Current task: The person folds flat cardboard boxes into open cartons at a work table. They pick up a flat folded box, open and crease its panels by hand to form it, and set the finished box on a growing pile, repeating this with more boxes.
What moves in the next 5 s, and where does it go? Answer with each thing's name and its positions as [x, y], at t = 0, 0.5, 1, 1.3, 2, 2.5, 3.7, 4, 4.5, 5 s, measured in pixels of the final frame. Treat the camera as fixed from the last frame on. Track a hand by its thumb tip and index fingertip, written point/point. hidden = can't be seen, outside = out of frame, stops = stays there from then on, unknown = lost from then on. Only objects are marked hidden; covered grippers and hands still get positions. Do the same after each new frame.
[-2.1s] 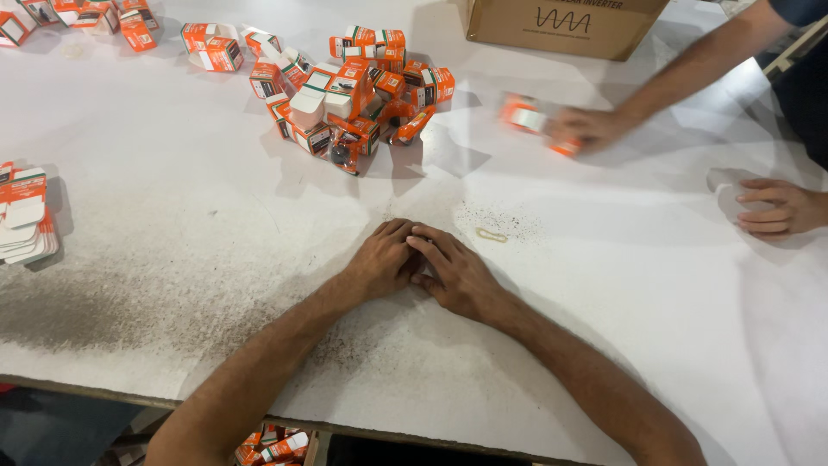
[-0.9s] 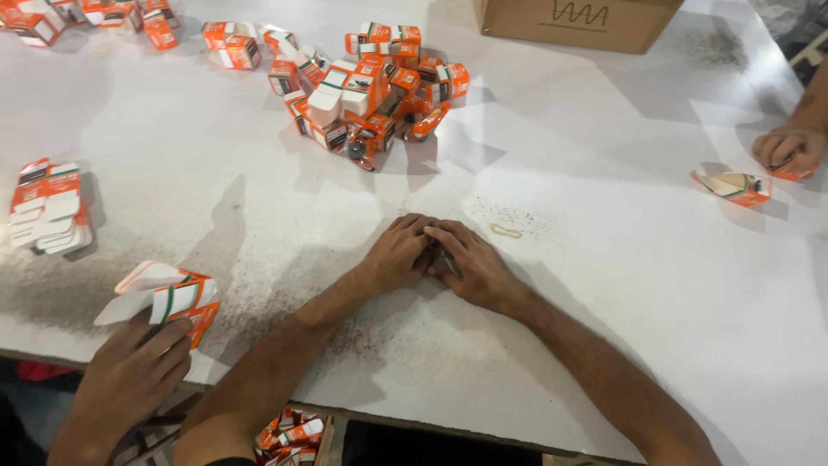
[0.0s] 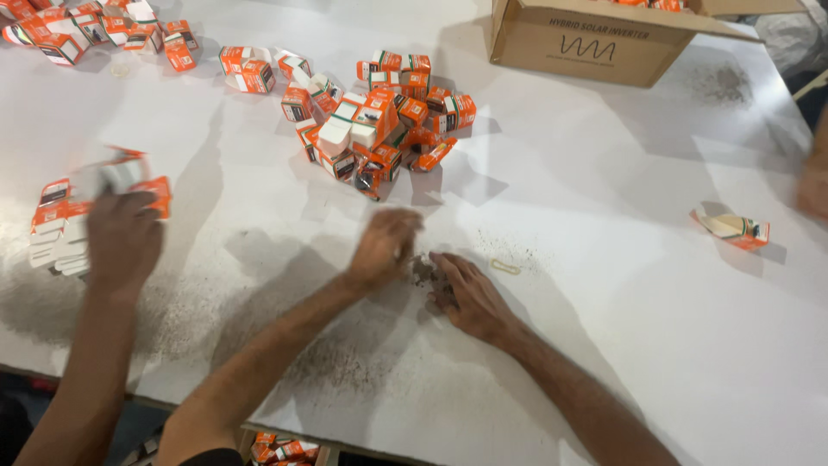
stack of flat orange box blanks: [357, 123] [344, 169] [395, 99] [442, 122] [442, 122] [442, 122] hidden hidden hidden hidden
small orange carton: hidden hidden hidden hidden hidden [339, 228] [325, 262] [470, 284] [481, 250] [476, 321]
small orange carton: hidden hidden [433, 229] [433, 229] [427, 245] hidden [329, 252] stops
orange plastic pouch: [369, 179] [369, 179] [369, 179] [369, 179] [369, 179] [369, 179] [369, 179] [369, 179] [414, 179] [482, 358]
left hand: [425, 236]/[436, 216] [375, 188]/[329, 136] [365, 69]/[309, 82] [470, 107]/[423, 58] [486, 196]/[474, 150] [445, 177]/[427, 121] [345, 261]/[309, 238] [470, 282]/[460, 268] [405, 195]/[396, 161] [460, 330]/[451, 331]
right hand: [448, 294]/[446, 246] [416, 402]/[418, 353] outside/[489, 421] outside/[487, 440] [499, 410]/[500, 364] [503, 347]/[505, 305] [513, 299]/[510, 269] [490, 309]/[505, 254] [475, 270]/[488, 236] [462, 342]/[472, 306]

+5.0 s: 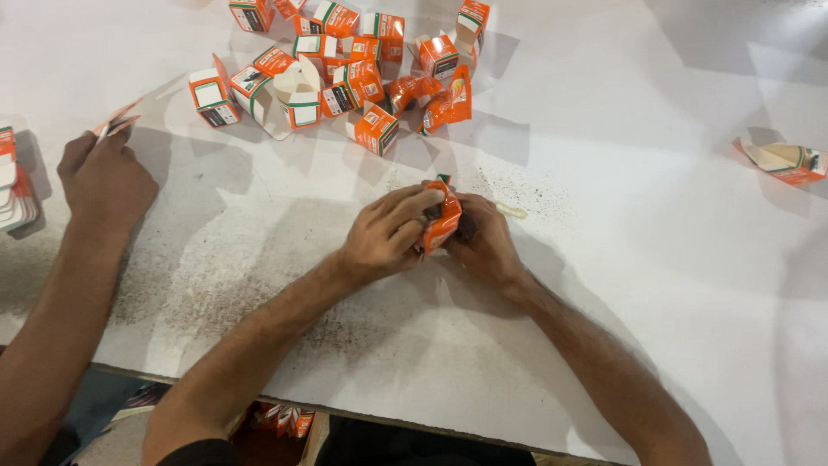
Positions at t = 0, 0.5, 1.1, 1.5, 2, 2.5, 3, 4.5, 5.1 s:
small orange carton: [450, 217] [432, 241] [417, 243] [424, 230] [419, 240] [420, 254] [418, 254] [599, 111] [599, 111]
small orange carton: [375, 128] [375, 128] [375, 128] [375, 128] [375, 128] [375, 128] [375, 128] [446, 199] [452, 207]
orange plastic pouch: [439, 217] [416, 252] [411, 252] [423, 235] hidden hidden hidden hidden hidden
orange plastic pouch: [449, 104] [449, 104] [449, 104] [449, 104] [449, 104] [449, 104] [449, 104] [390, 149] [450, 203]
left hand: [431, 222]/[421, 218] [407, 255]/[419, 222] [409, 239]/[408, 229] [418, 234]/[414, 222] [417, 235]/[411, 226] [408, 270]/[408, 259] [405, 279]/[395, 273] [390, 162]/[393, 135] [443, 204]/[446, 190]
right hand: [436, 239]/[446, 203] [419, 262]/[426, 222] [410, 271]/[419, 228] [436, 261]/[429, 225] [425, 269]/[430, 237] [416, 277]/[434, 252] [416, 276]/[423, 231] [433, 226]/[447, 191] [441, 225]/[449, 194]

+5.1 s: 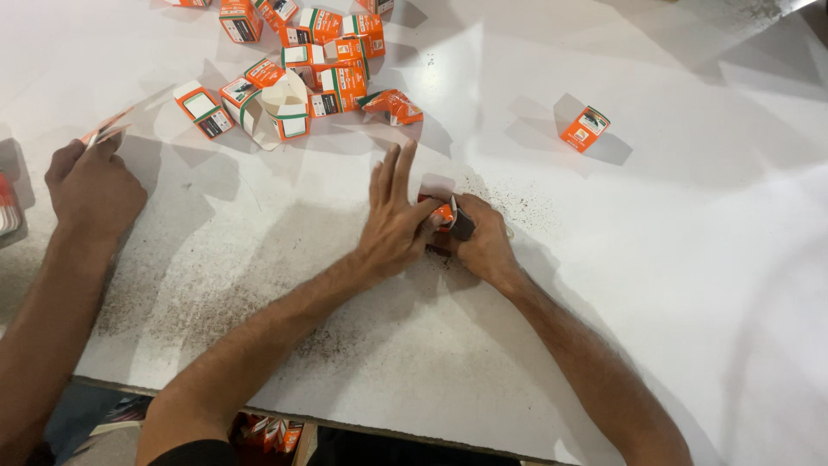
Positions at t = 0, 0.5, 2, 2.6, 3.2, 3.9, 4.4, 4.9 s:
small orange carton: [444, 220] [438, 211] [445, 221] [572, 63] stops
small orange carton: [339, 88] [339, 88] [339, 88] [350, 73] [447, 193] [451, 201] [446, 194] [434, 183]
orange plastic pouch: [392, 106] [392, 106] [392, 106] [392, 106] [410, 105] [443, 204] [442, 188] [432, 189]
left hand: [435, 216]/[438, 202] [436, 201]/[429, 195] [432, 244]/[428, 229] [340, 74]/[331, 37] [407, 110]/[422, 74] [431, 213]/[447, 182] [436, 187]/[438, 186] [427, 180]/[409, 144]
right hand: [433, 237]/[442, 206] [432, 237]/[452, 191] [431, 246]/[449, 198] [452, 199]/[494, 146] [432, 208]/[461, 161] [446, 219]/[446, 182] [437, 214]/[446, 172] [437, 211]/[455, 162]

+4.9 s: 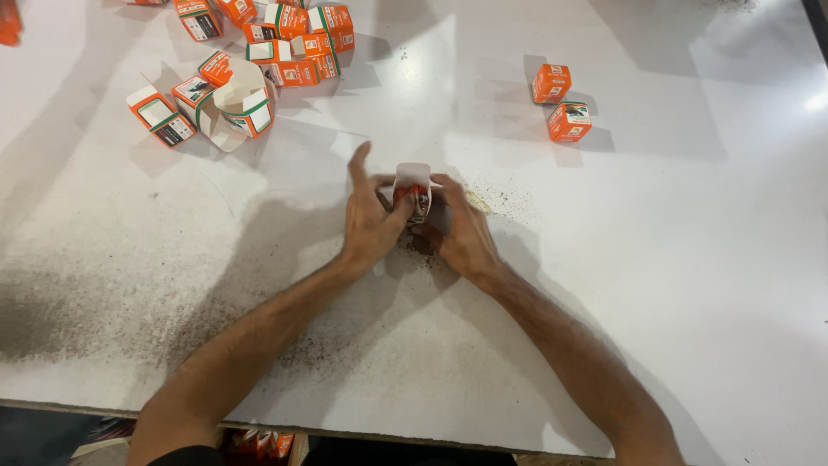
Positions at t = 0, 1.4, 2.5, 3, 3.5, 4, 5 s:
small orange carton: [414, 201] [420, 196] [508, 75] stops
small orange carton: [245, 101] [245, 101] [245, 101] [336, 127] [419, 150] [412, 147] [559, 119]
left hand: [407, 198]/[386, 162] [414, 211]/[414, 199] [381, 178]/[379, 146] [359, 120]/[364, 103] [389, 104]/[395, 69] [212, 24]/outside [319, 137]/[277, 58]
right hand: [419, 228]/[435, 179] [420, 217]/[439, 185] [438, 181]/[455, 130] [422, 195]/[434, 139] [416, 182]/[437, 142] [416, 184]/[438, 142] [548, 145]/[589, 112]

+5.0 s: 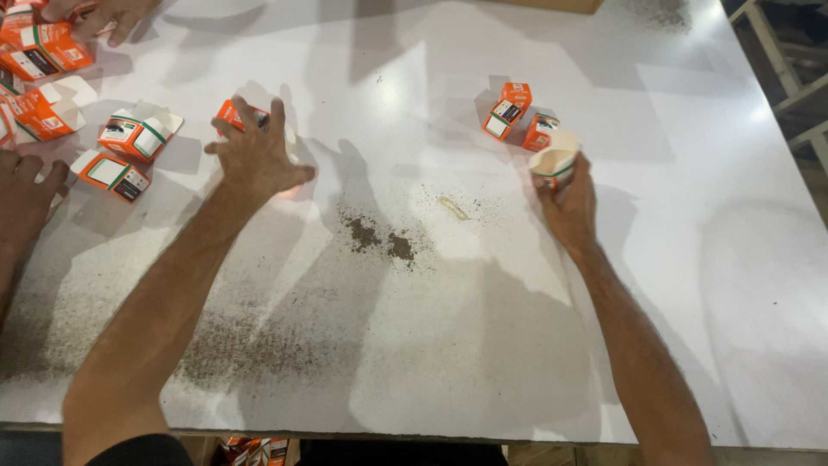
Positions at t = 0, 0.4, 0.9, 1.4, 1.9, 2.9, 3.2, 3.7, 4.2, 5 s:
stack of flat orange box blanks: [256, 135] [308, 200] [419, 190] [470, 195] [427, 212] [442, 252] [422, 228] [436, 252] [436, 243] [325, 149]
stack of flat orange box blanks: hidden hidden hidden hidden [482, 216] [544, 190] [530, 209] [560, 200] [562, 209] [576, 220]
small orange carton: [554, 160] [401, 94] hidden hidden hidden hidden hidden hidden hidden hidden
left hand: [315, 175]/[274, 100] [342, 270]/[334, 189] [406, 253]/[424, 199] [467, 244]/[435, 188] [430, 245]/[429, 197] [429, 250]/[432, 243] [418, 232]/[419, 219] [435, 256]/[430, 251] [434, 252]/[432, 230] [320, 145]/[330, 134]
right hand: [538, 178]/[575, 147] [428, 113]/[439, 81] [444, 174]/[409, 175] [477, 201]/[465, 180] [465, 226]/[461, 187] [515, 197]/[540, 152] [521, 227]/[498, 175] [574, 192]/[533, 159] [568, 218]/[524, 164] [512, 212]/[586, 157]

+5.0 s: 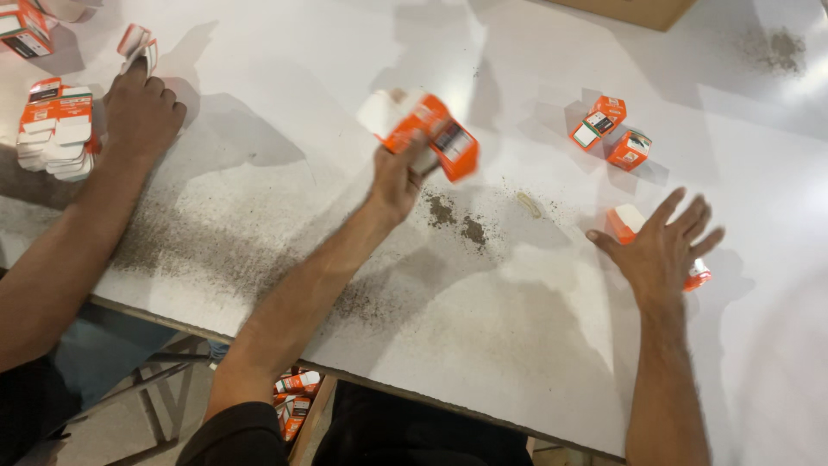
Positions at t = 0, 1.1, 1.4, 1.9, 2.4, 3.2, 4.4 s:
stack of flat orange box blanks: [420, 132] [502, 246] [500, 220] [494, 212] [512, 223] [505, 241] [512, 223]
left hand: [419, 127]/[427, 120] [500, 235]/[500, 200] [501, 225]/[493, 193] [512, 240]/[482, 193] [492, 216]/[505, 187] [496, 225]/[485, 221] [482, 218]/[477, 193]
right hand: [582, 230]/[675, 188] [498, 264]/[483, 232] [485, 245]/[494, 214] [472, 249]/[502, 209] [494, 251]/[489, 218] [509, 242]/[487, 225] [481, 256]/[495, 222]

